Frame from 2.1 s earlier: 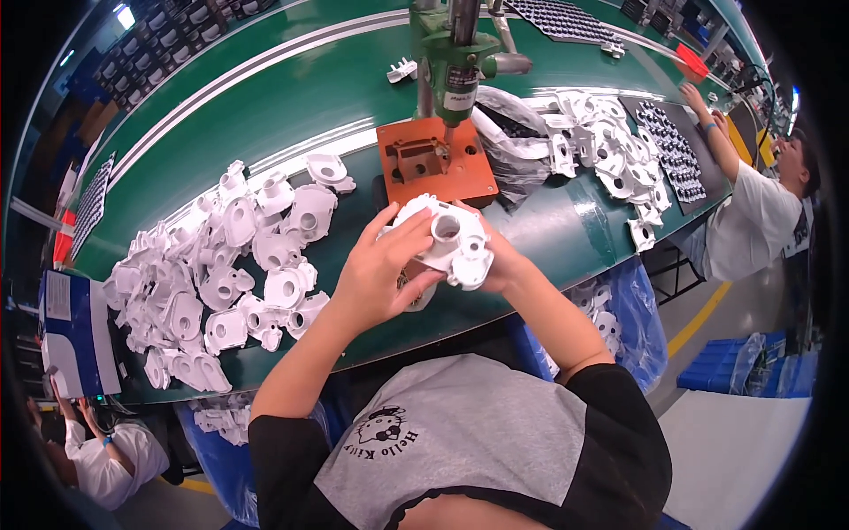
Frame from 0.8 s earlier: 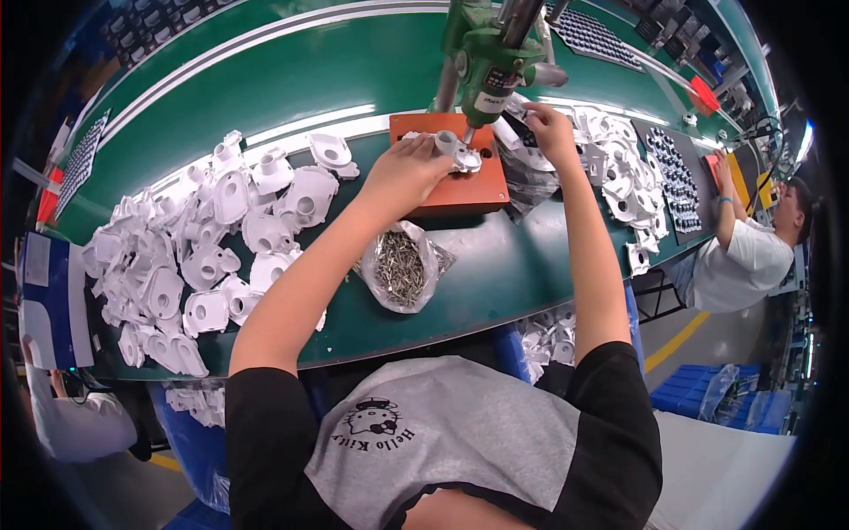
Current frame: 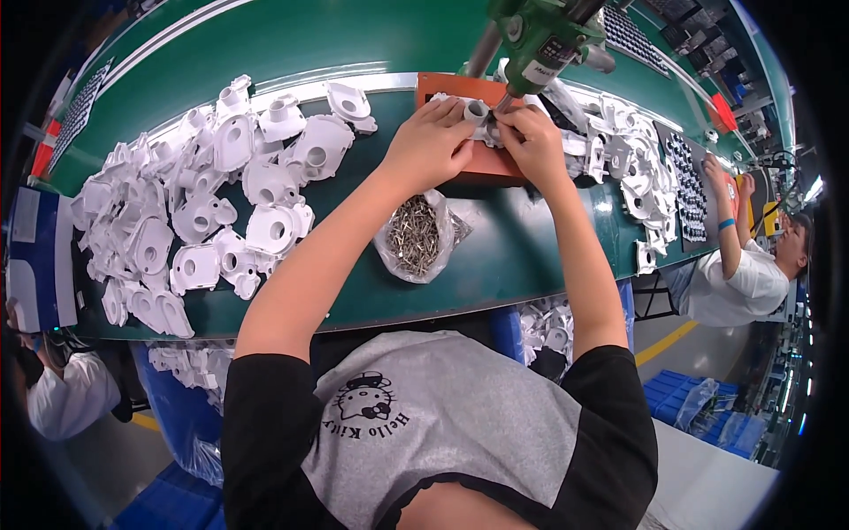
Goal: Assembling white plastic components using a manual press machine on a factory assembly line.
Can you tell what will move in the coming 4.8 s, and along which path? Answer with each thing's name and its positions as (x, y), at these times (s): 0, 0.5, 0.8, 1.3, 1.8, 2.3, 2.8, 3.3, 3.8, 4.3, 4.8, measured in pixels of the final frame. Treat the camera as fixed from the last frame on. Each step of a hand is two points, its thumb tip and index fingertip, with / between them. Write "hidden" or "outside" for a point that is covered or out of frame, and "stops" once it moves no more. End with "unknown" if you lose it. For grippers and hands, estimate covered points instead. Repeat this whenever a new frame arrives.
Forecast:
white plastic housing: (472, 115) (472, 116) (472, 119) (473, 118) (471, 118) (472, 118) (475, 117) (475, 115) (482, 114) (481, 110) (491, 114)
metal press lever with red grip: hidden hidden hidden hidden hidden hidden hidden hidden (633, 20) (696, 104) (662, 39)
small metal pin: hidden hidden hidden hidden (512, 161) (508, 115) (498, 113) hidden hidden hidden hidden
left hand: (467, 140)/(463, 128) (468, 140)/(467, 126) (465, 139)/(465, 125) (466, 139)/(465, 129) (465, 140)/(466, 127) (464, 140)/(464, 129) (465, 139)/(465, 128) (464, 139)/(466, 125) (466, 144)/(465, 132) (465, 141)/(462, 133) (457, 125)/(458, 85)
right hand: (500, 126)/(501, 119) (493, 141)/(495, 124) (432, 215)/(433, 206) (420, 229)/(420, 221) (515, 154)/(519, 154) (518, 109)/(512, 100) (500, 113)/(503, 107) (495, 146)/(494, 112) outside (748, 196)/(748, 180) unknown

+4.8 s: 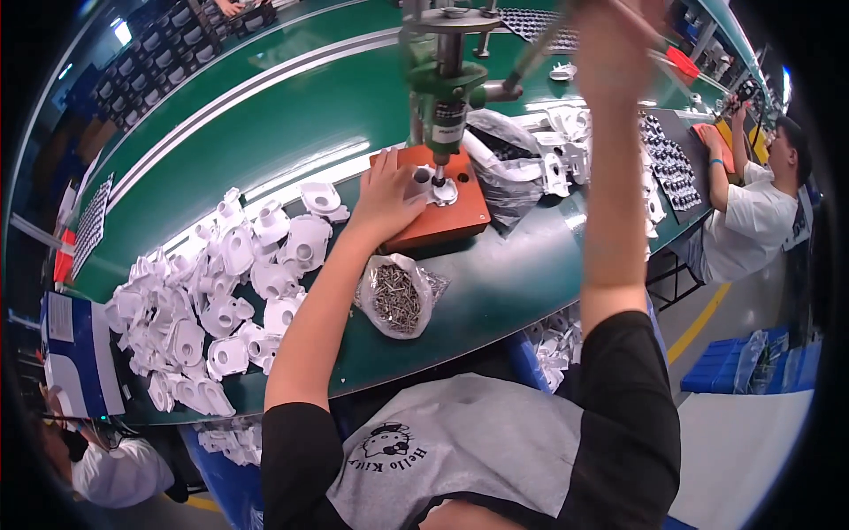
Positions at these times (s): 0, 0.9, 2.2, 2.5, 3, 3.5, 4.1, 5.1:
white plastic housing: (424, 180) (297, 150) (355, 144) stops
white plastic housing: (322, 200) (322, 200) (407, 204) (429, 176) (427, 184) stops
white plastic cover plate: (554, 174) (556, 172) (423, 203) hidden hidden hidden hidden hidden
metal press lever with red grip: (547, 40) (495, 52) (495, 52) (495, 52) (495, 52) hidden hidden hidden
small black plastic piece: hidden hidden hidden hidden (471, 158) (445, 176) (441, 181) (441, 181)
left hand: (416, 192)/(404, 157) (309, 175)/(306, 179) (407, 232)/(394, 227) (419, 197)/(420, 186) (428, 204)/(425, 189) (424, 204)/(426, 184) (418, 204)/(419, 190) (418, 203)/(418, 191)
right hand: outside (541, 187)/(553, 175) (484, 196)/(475, 181) (518, 149)/(521, 145) (477, 160)/(473, 155) (446, 174)/(456, 173) (419, 242)/(424, 235) (406, 259)/(406, 251)

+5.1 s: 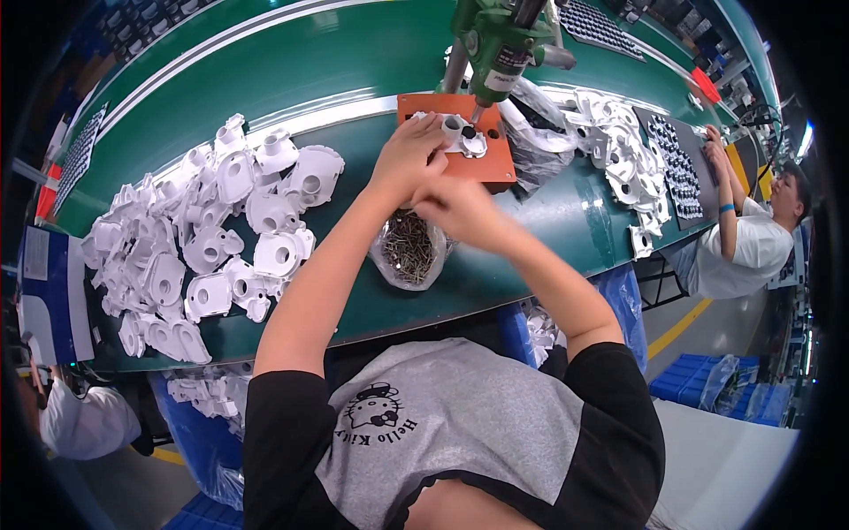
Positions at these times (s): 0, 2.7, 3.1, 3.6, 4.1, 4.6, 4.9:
white plastic housing: (454, 132) (498, 107) (391, 42) (433, 21) stops
white plastic housing: (316, 175) (316, 175) (316, 175) (323, 173) (437, 214) (459, 212) (487, 219)
white plastic cover plate: hidden hidden (597, 145) (622, 154) (446, 192) (462, 193) (487, 198)
left hand: (441, 151)/(443, 139) (457, 131)/(445, 105) (377, 82)/(366, 61) (335, 146)/(316, 140) (410, 176)/(387, 173) (442, 174)/(429, 139) (472, 197)/(460, 150)
right hand: (424, 206)/(423, 197) outside (598, 154)/(605, 134) (619, 147)/(621, 137) (425, 178)/(403, 164) (439, 196)/(416, 199) (463, 204)/(438, 207)

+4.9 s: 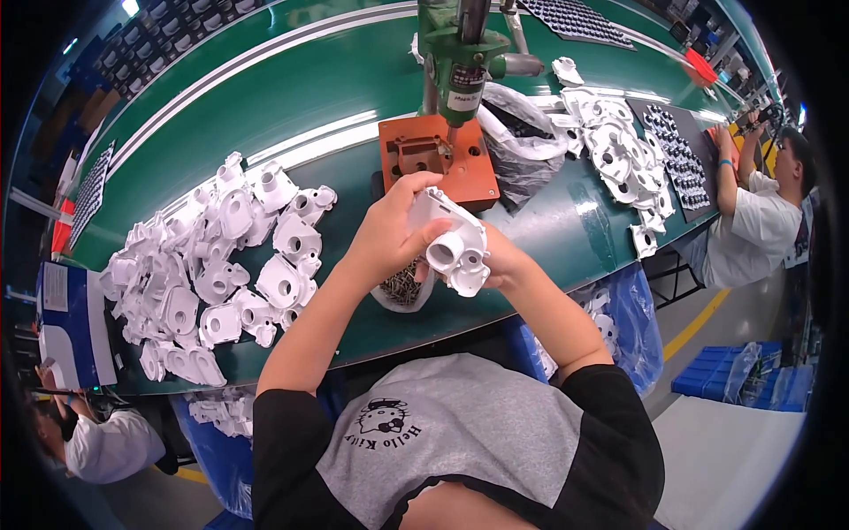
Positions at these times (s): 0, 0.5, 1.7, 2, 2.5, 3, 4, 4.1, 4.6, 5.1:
white plastic housing: (451, 244) (444, 247) (443, 146) (433, 153) (427, 157) (422, 159) (415, 161) stops
small black plastic piece: hidden hidden hidden hidden hidden (540, 142) (448, 152) stops
left hand: (445, 220)/(431, 175) (435, 216)/(412, 194) (429, 169)/(426, 161) (428, 180)/(423, 169) (433, 183)/(427, 166) stops
right hand: (438, 227)/(417, 232) (432, 226)/(410, 237) (532, 124)/(534, 124) (529, 131)/(529, 133) (534, 130)/(531, 130) (546, 146)/(541, 140) (457, 169)/(455, 154) (456, 174)/(454, 156) (403, 274)/(398, 266) (465, 163)/(464, 161)

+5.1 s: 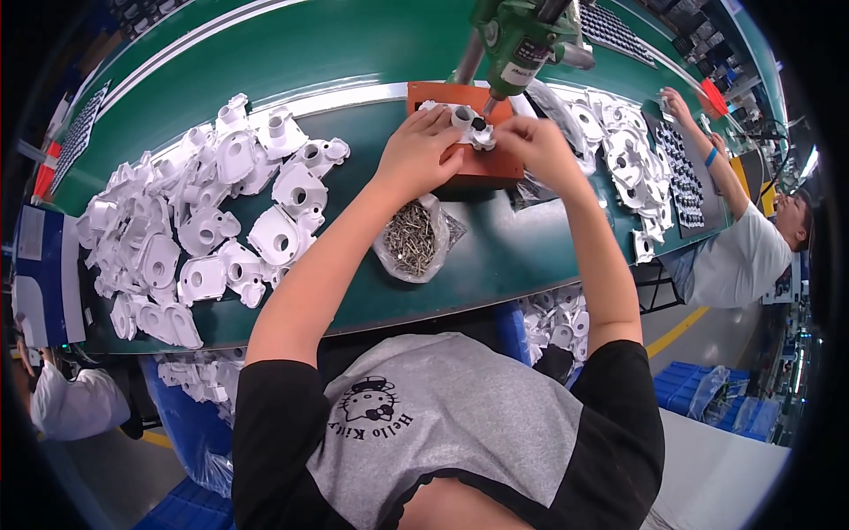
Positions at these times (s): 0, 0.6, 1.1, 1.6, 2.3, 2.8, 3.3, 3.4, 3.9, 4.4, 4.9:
white plastic housing: (463, 122) (465, 122) (461, 114) (481, 101) (474, 113) (365, 39) (410, 31) stops
white plastic housing: (321, 155) (321, 155) (321, 155) (321, 155) (321, 155) (321, 155) (326, 140) (321, 137) (412, 182) (410, 171) (408, 165)
white plastic cover plate: hidden hidden hidden hidden hidden (579, 111) (605, 115) (608, 116) (449, 191) (440, 183) (436, 179)
metal press lever with red grip: hidden hidden (583, 21) (642, 95) (576, 17) stops
left hand: (457, 150)/(456, 131) (459, 151)/(457, 133) (460, 151)/(456, 138) (433, 150)/(431, 135) (459, 145)/(459, 102) (384, 68)/(363, 48) (320, 147)/(312, 130) (321, 143)/(312, 125) (407, 172)/(426, 153) (402, 175)/(406, 154) (425, 196)/(393, 154)
right hand: (494, 138)/(492, 137) (482, 118)/(487, 115) (562, 11)/(549, 13) (688, 163)/(674, 162) outside (571, 130)/(577, 113) (608, 122)/(613, 114) (617, 124)/(620, 119) (477, 179)/(462, 160) (465, 176)/(446, 162) (458, 175)/(442, 163)

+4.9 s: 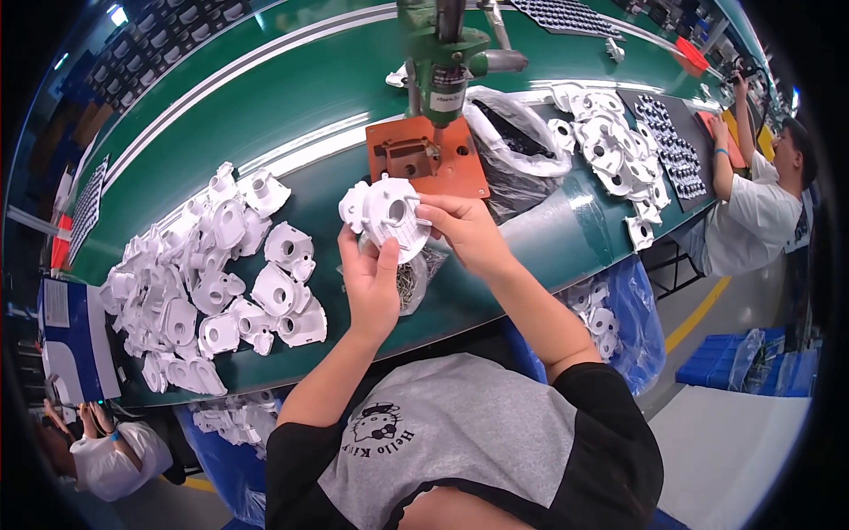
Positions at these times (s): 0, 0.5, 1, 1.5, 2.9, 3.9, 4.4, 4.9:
white plastic housing: (366, 212) (382, 211) (373, 217) (413, 189) (410, 160) stops
white plastic cover plate: (397, 219) (406, 220) (396, 228) (426, 200) hidden hidden hidden hidden
small black plastic piece: hidden hidden hidden hidden (444, 143) (428, 155) stops
left hand: (384, 239)/(353, 204) (392, 237)/(373, 205) (364, 232)/(361, 207) (400, 225)/(392, 209) (396, 407)/(406, 395) outside outside (393, 198)/(400, 182)
right hand: (418, 209)/(404, 200) (426, 211)/(411, 204) (420, 216)/(405, 211) (446, 206)/(437, 201) (462, 140)/(462, 134) (424, 204)/(426, 196) (403, 259)/(404, 254) (429, 208)/(430, 202)

